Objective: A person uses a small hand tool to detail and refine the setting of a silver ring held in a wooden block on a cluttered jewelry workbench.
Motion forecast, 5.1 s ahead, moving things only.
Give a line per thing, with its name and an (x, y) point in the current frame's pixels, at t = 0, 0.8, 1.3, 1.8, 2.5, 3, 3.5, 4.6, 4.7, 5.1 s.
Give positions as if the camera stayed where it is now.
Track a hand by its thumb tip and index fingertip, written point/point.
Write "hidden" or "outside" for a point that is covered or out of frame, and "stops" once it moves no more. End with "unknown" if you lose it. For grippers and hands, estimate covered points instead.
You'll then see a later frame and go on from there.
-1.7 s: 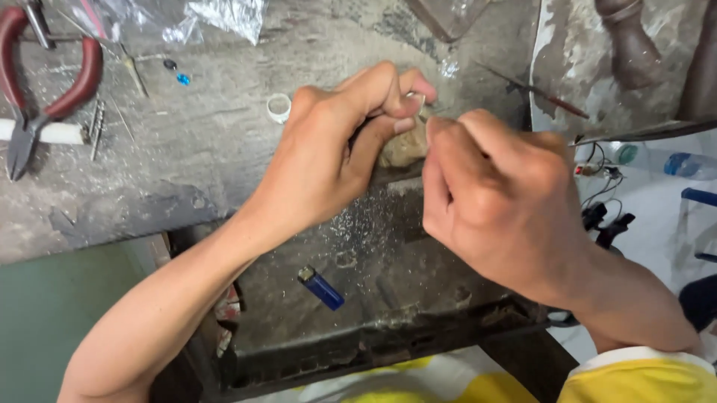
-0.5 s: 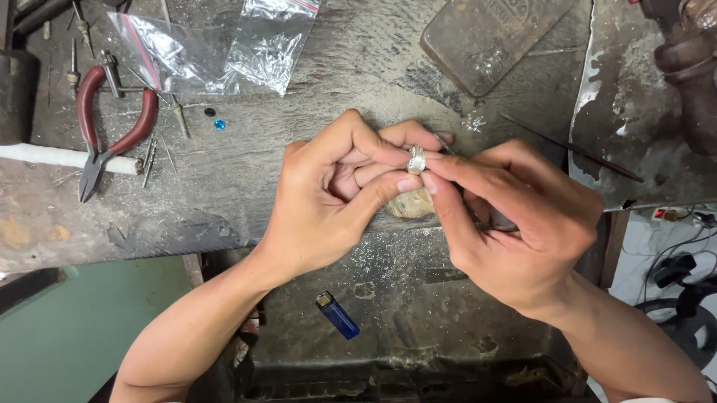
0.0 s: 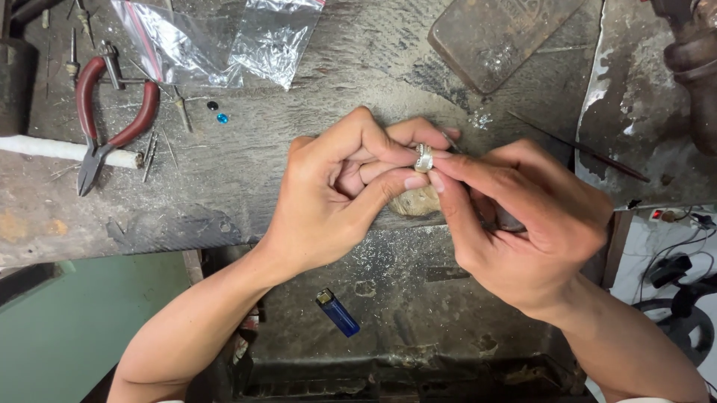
small wooden-handled graver: (464, 157) (495, 214) (497, 215) (490, 212) (449, 181) (450, 179) (495, 204) (450, 182) (495, 203) (486, 208)
left hand: (422, 177)/(394, 176) (429, 176)/(412, 185) (418, 172)/(408, 181) (412, 170)/(404, 182) (409, 167)/(393, 185) (408, 172)/(395, 190) (411, 170)/(401, 188) (413, 170)/(407, 186) (412, 173)/(428, 178) (413, 173)/(398, 188)
right hand: (438, 165)/(446, 161) (465, 185)/(462, 181) (471, 181)/(465, 186) (459, 185)/(465, 198) (459, 188)/(464, 208) (465, 182)/(461, 208) (470, 179)/(462, 199) (458, 186)/(457, 202) (464, 175)/(460, 206) (459, 183)/(460, 199)

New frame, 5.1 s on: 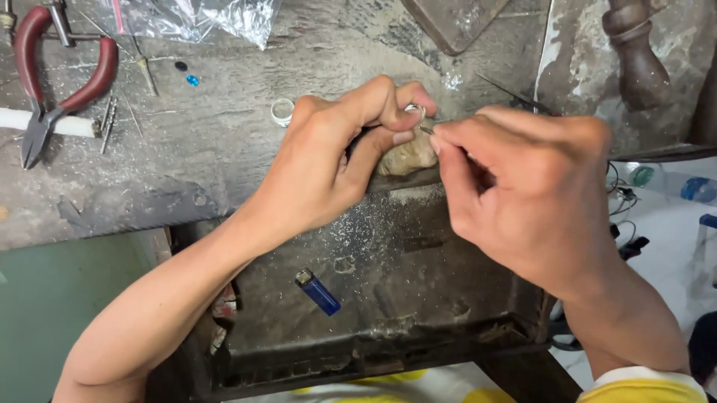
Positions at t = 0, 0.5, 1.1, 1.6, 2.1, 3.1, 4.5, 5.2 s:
small wooden-handled graver: (466, 153) (473, 162) (470, 162) (471, 163) (471, 157) (475, 166) (430, 130) (431, 129)
left hand: (397, 121)/(384, 134) (406, 119)/(395, 122) (401, 118)/(393, 122) (399, 117)/(391, 120) (400, 119)/(385, 125) (411, 118)/(392, 130) (416, 117)/(384, 135) (411, 121)/(388, 130)
right hand: (440, 132)/(441, 147) (443, 131)/(439, 131) (446, 128)/(439, 136) (448, 126)/(438, 138) (449, 135)/(438, 143) (453, 133)/(439, 131) (456, 131)/(445, 170) (446, 131)/(438, 156)

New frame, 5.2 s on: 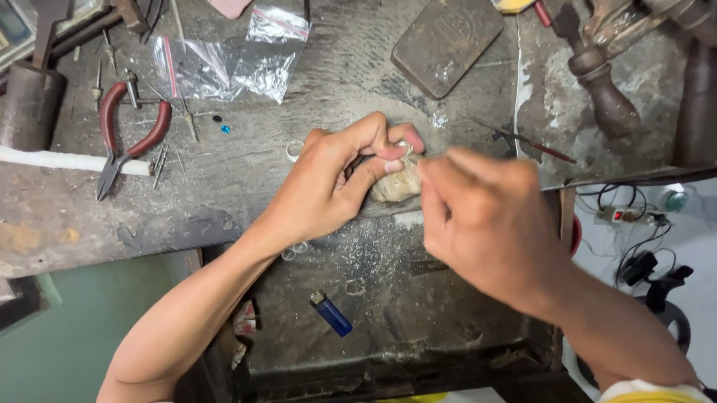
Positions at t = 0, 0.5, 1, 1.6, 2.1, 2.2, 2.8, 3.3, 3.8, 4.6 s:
small wooden-handled graver: (418, 165) (418, 165) (418, 166) (418, 166) (418, 163) (418, 161) (454, 194) (455, 194) (421, 165) (455, 181)
right hand: (430, 166)/(425, 187) (432, 169)/(425, 192) (429, 166)/(438, 194) (430, 168)/(442, 203) (436, 167)/(439, 203) (437, 166)/(433, 196) (432, 171)/(420, 165) (429, 168)/(421, 165) (432, 168)/(428, 177) (434, 162)/(434, 193)

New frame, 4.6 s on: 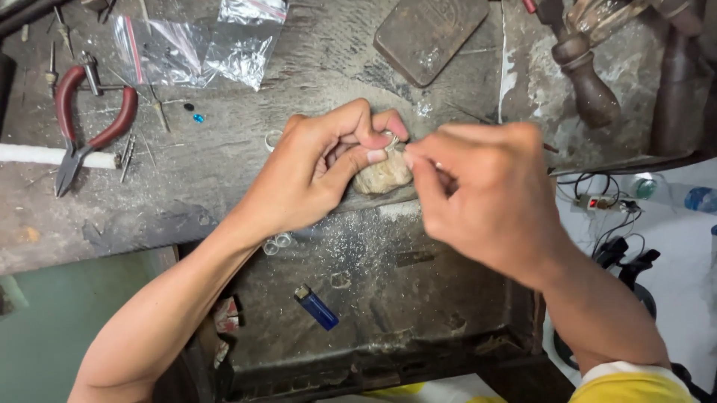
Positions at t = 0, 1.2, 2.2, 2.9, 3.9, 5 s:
small wooden-handled graver: (438, 167) (401, 152) (440, 178) (436, 172) (440, 159) (440, 162)
right hand: (418, 148)/(417, 180) (425, 148)/(424, 189) (412, 156)/(403, 145) (411, 154)/(401, 148) (410, 143)/(402, 157) (411, 143)/(408, 167)

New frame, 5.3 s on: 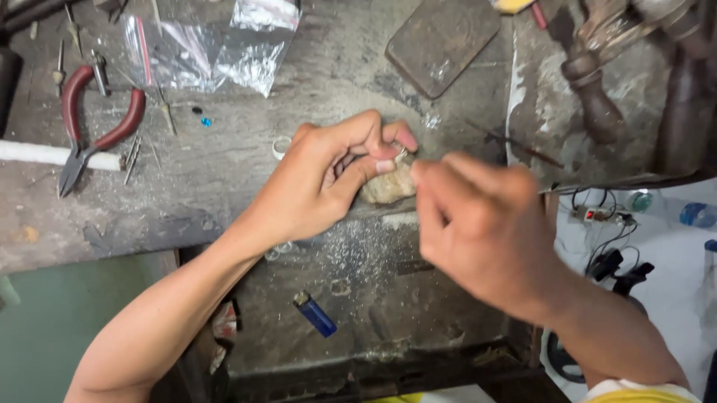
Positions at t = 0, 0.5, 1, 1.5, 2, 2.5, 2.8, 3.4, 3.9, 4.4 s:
small wooden-handled graver: (411, 163) (452, 183) (448, 189) (447, 188) (443, 184) (411, 164) (413, 168) (448, 175) (410, 162) (444, 193)
right hand: (430, 170)/(419, 188) (431, 167)/(414, 157) (423, 167)/(414, 160) (422, 165)/(413, 161) (420, 167)/(420, 181) (422, 167)/(413, 174) (420, 168)/(416, 179) (422, 158)/(413, 182) (428, 158)/(450, 204) (423, 172)/(415, 166)

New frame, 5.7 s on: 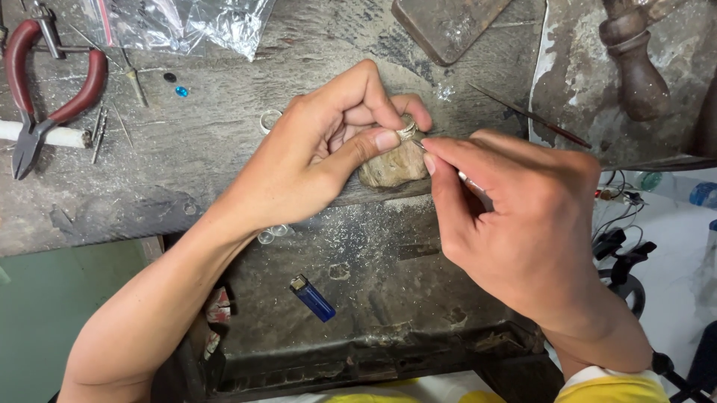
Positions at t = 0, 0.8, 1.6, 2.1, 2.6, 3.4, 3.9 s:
small wooden-handled graver: (463, 176) (460, 174) (420, 145) (421, 144) (419, 141) (469, 156) (416, 141)
left hand: (395, 131)/(386, 135) (394, 134)/(375, 142) (395, 136)/(370, 143) (393, 140)/(376, 149) (391, 138)/(374, 151) (395, 139)/(374, 147) (395, 138)/(366, 148)
right hand: (433, 147)/(423, 149) (434, 149)/(423, 145) (429, 148)/(433, 163) (432, 145)/(426, 158) (439, 143)/(433, 175) (434, 135)/(423, 157) (430, 136)/(454, 191)

